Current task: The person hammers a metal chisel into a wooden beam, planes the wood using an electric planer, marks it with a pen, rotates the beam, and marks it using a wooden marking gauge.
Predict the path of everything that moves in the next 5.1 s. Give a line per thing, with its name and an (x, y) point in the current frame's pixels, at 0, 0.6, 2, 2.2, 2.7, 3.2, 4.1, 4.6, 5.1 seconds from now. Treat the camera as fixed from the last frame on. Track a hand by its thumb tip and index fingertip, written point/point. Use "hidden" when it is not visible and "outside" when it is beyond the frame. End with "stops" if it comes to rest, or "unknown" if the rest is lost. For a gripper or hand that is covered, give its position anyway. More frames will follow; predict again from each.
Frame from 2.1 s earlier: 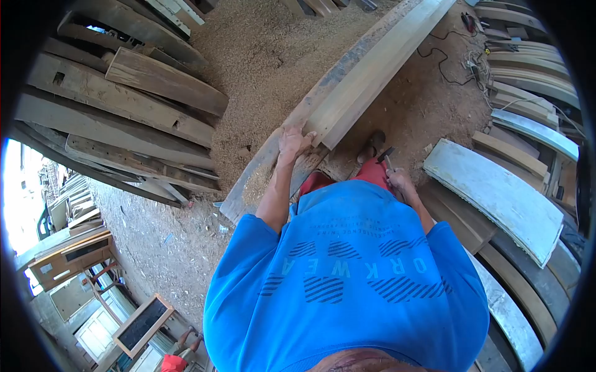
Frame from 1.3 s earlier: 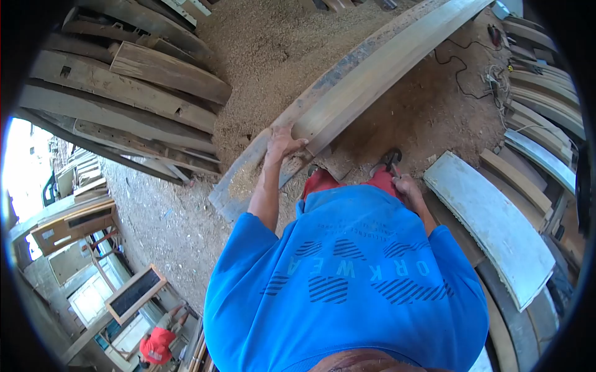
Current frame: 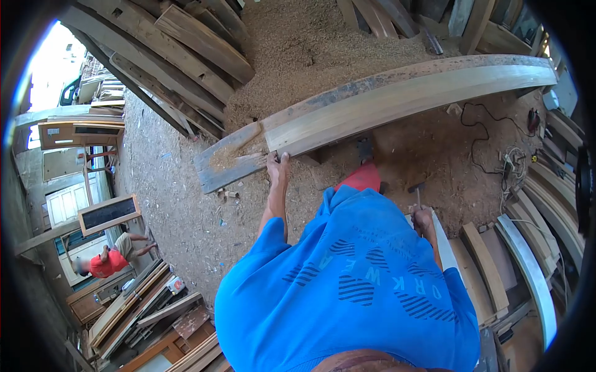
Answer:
hammer with wooden handle: (418, 200) (402, 97) (393, 87) (382, 87) (294, 86) (290, 99) (290, 116) (278, 110) (284, 104)
small thin metal chisel: (277, 157) (277, 159) (280, 162) (267, 166) (274, 146) (274, 146) (282, 144) (278, 140) (269, 144)
left hand: (285, 155)/(278, 153) (285, 155)/(280, 154) (285, 156)/(279, 157) (269, 158)/(267, 158) (272, 144)/(270, 143) (279, 141)/(277, 140) (283, 143)/(282, 142) (279, 139)/(276, 137) (269, 142)/(274, 144)
right hand: (414, 204)/(414, 210) (400, 106)/(408, 109) (393, 101)/(399, 106) (385, 99)/(392, 102) (309, 95)/(312, 92) (305, 102)/(294, 95) (303, 116)/(297, 111) (292, 111)/(293, 104) (294, 106)/(296, 103)

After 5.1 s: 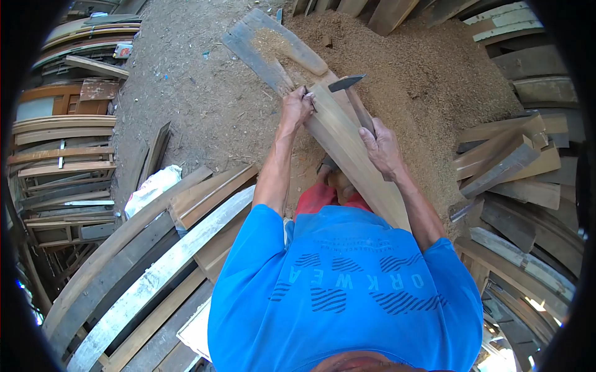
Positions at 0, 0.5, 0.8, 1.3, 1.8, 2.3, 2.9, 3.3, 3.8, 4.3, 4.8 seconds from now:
hammer with wooden handle: (361, 113) (360, 110) (356, 108) (332, 105) (325, 78) (322, 89) (344, 71) (334, 84) (312, 79) (314, 75) (348, 107)
right hand: (361, 130)/(367, 126) (361, 128)/(365, 126) (358, 127)/(360, 116) (352, 120)/(341, 95) (346, 102)/(335, 72) (341, 109)/(331, 85) (342, 101)/(333, 68) (346, 105)/(343, 82) (335, 95)/(324, 71) (337, 91)/(326, 67) (353, 121)/(353, 102)

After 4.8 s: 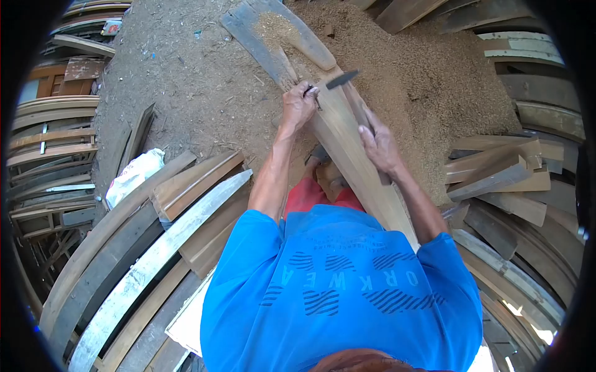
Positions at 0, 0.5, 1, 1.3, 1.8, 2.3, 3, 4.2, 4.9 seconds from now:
hammer with wooden handle: (359, 112) (366, 143) (366, 142) (367, 143) (374, 139) (372, 175) (340, 162) (322, 134) (330, 146)
small thin metal chisel: (313, 96) (313, 103) (296, 96) (285, 92) (325, 76) (324, 75) (338, 103) (329, 112) (333, 112)
left hand: (315, 89)/(314, 93) (317, 92)/(314, 98) (319, 106)/(303, 91) (291, 90)/(293, 87) (328, 84)/(326, 82) (325, 87)/(324, 86) (330, 108)/(330, 107) (323, 105)/(328, 112) (331, 116)/(333, 114)
right hand: (363, 129)/(364, 107) (365, 156)/(371, 143) (362, 153)/(371, 143) (361, 154)/(371, 144) (366, 149)/(376, 148) (358, 183)/(365, 179) (325, 166)/(348, 166) (312, 142)/(336, 141) (317, 152)/(337, 154)

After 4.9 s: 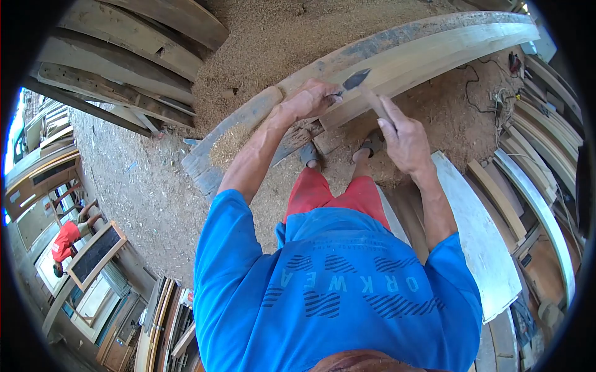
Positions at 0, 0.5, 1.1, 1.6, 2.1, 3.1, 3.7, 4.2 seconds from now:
hammer with wooden handle: (377, 105) (391, 103) (392, 98) (397, 107) (402, 115) (479, 147) (487, 173) (512, 164)
small thin metal chisel: (333, 95) (338, 93) (344, 90) (349, 86) (402, 103) (476, 140) hidden hidden
left hand: (338, 98)/(336, 96) (337, 96)/(339, 94) (341, 95)/(343, 92) (350, 92)/(345, 89) (334, 98)/(318, 78) (465, 111)/(460, 79) (448, 78)/(448, 47) (503, 58)/(503, 40)
right hand: (383, 121)/(386, 99) (389, 117)/(389, 96) (393, 112)/(398, 91) (397, 119)/(396, 102) (401, 127)/(399, 112) (477, 146)/(474, 147) (485, 174)/(484, 175) (511, 162)/(509, 165)

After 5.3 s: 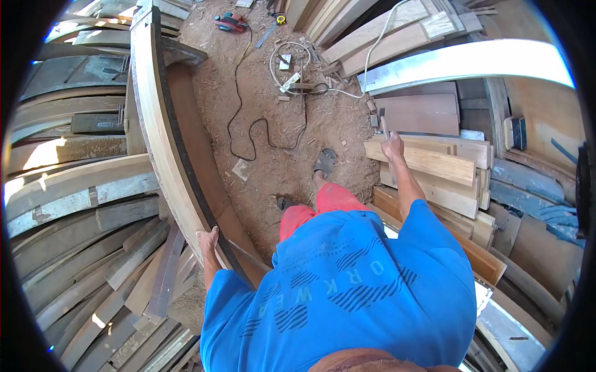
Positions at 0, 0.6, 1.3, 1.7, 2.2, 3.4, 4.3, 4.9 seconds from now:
hammer with wooden handle: (385, 129) (370, 132) (259, 104) (271, 87) (219, 31) outside outside outside
left hand: (216, 227)/(201, 233) (207, 224)/(205, 233) (189, 179)/(169, 182) (172, 140)/(150, 134) (171, 130)/(151, 128) (148, 46)/(136, 41) (153, 49)/(139, 48) (152, 47)/(138, 47)
right hand: (385, 139)/(389, 136) (371, 143)/(374, 131) (269, 114)/(269, 116) (283, 104)/(286, 103) (217, 33)/(219, 36) outside outside outside

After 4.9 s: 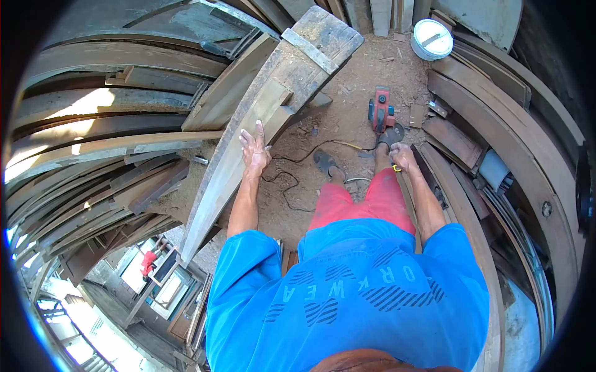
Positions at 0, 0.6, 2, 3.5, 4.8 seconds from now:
hammer with wooden handle: (391, 146) (402, 151) hidden hidden hidden
red electric planer with cord: (381, 110) (381, 110) (372, 121) (234, 135) (248, 134)
left hand: (268, 148)/(258, 122) (267, 149)/(257, 122) (271, 147)/(260, 118) (342, 121)/(328, 107) (364, 139)/(361, 139)
right hand: (392, 151)/(392, 149) (400, 154)/(399, 150) (375, 117)/(378, 114) (205, 149)/(223, 143) (234, 148)/(244, 134)

